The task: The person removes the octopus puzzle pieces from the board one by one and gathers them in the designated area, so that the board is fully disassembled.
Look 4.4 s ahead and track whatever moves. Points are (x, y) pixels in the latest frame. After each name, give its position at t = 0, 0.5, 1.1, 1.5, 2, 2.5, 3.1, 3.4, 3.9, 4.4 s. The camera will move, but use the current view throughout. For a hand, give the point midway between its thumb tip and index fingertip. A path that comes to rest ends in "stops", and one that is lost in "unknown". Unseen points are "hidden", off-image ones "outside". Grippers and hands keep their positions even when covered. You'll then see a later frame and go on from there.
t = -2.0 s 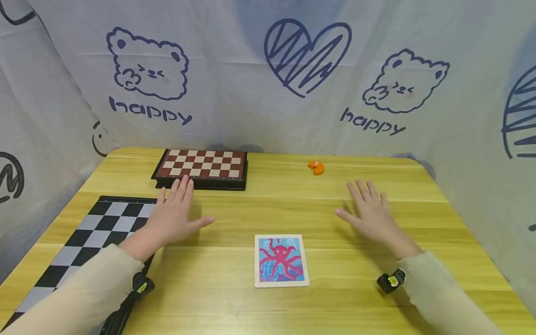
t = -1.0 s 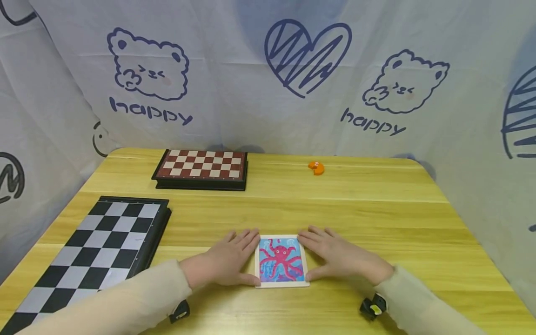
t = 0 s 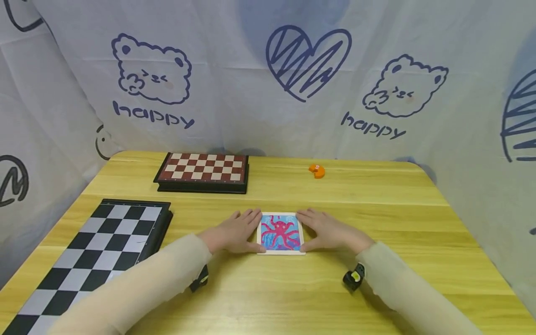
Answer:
light blue corner puzzle piece: (267, 221) (267, 215) (266, 217) (267, 215) (267, 214) (272, 210) (316, 201) (318, 203) stops
right hand: (294, 227) (292, 217) (266, 214) (266, 216) (267, 209) (273, 205) (313, 195) (314, 196) (315, 196) (311, 193)

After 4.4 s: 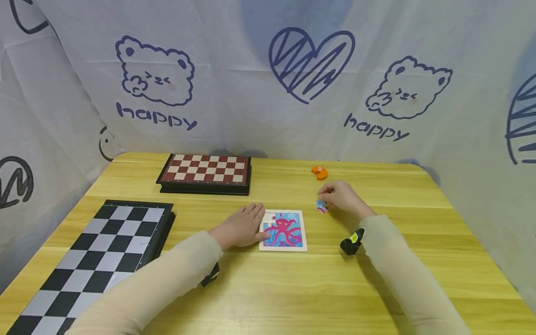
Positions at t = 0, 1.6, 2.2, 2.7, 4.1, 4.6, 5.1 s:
blue puzzle piece with pink arch: (282, 217) (281, 216) (282, 215) (283, 212) (350, 206) stops
right hand: (314, 195) (272, 218) (276, 214) (282, 207) (346, 201) (346, 200) (324, 194)

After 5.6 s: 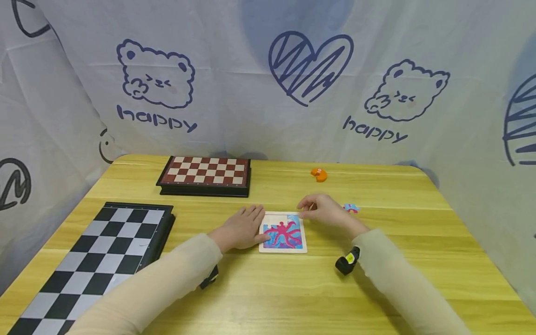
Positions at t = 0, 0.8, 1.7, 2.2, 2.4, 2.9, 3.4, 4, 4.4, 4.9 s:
blue corner puzzle piece with tentacle tip: (293, 220) (295, 219) (292, 219) (313, 208) (332, 201) (372, 204) (382, 210) stops
right hand: (295, 210) (286, 223) (287, 213) (310, 200) (328, 193) (365, 194) (374, 201) (375, 201) (365, 193) (322, 193)

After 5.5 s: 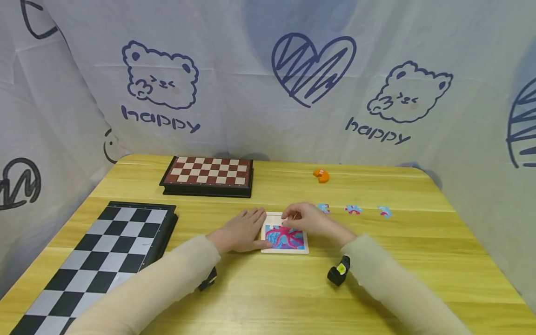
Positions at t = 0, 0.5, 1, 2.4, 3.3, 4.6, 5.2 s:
blue puzzle piece with pink tentacle: (272, 231) (272, 231) (272, 230) (316, 226) (329, 230) hidden hidden
right hand: (280, 219) (272, 227) (273, 226) (314, 219) (325, 223) (292, 223) (281, 227)

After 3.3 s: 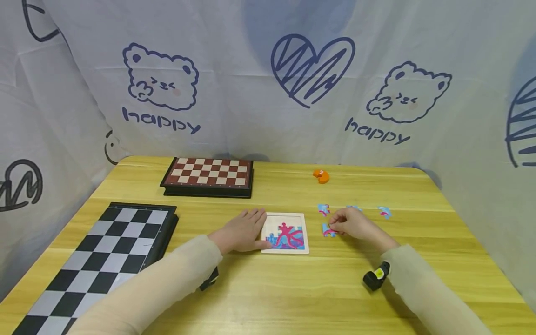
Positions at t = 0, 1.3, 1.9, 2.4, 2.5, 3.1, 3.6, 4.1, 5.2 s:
pink octopus face puzzle piece: (285, 231) (285, 231) (285, 231) (284, 229) (284, 229) (285, 229) (286, 228) (296, 224) (358, 231)
right hand: (326, 223) (292, 223) (281, 227) (281, 227) (281, 227) (282, 227) (285, 220) (295, 215) (352, 222)

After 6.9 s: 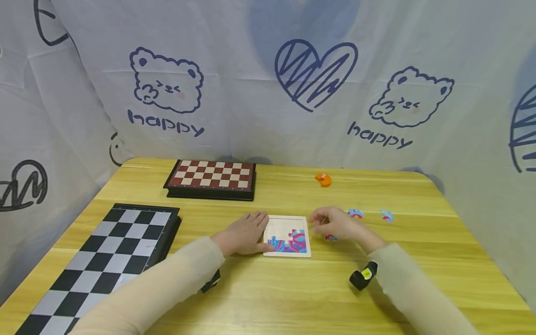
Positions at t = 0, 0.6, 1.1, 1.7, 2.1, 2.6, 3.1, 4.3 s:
pink and blue striped puzzle piece: (298, 235) (298, 234) (298, 233) (299, 234) (307, 230) (354, 222) (393, 234) (396, 237)
right hand: (307, 223) (294, 231) (294, 231) (296, 233) (306, 225) (350, 218) (385, 227) (385, 223)

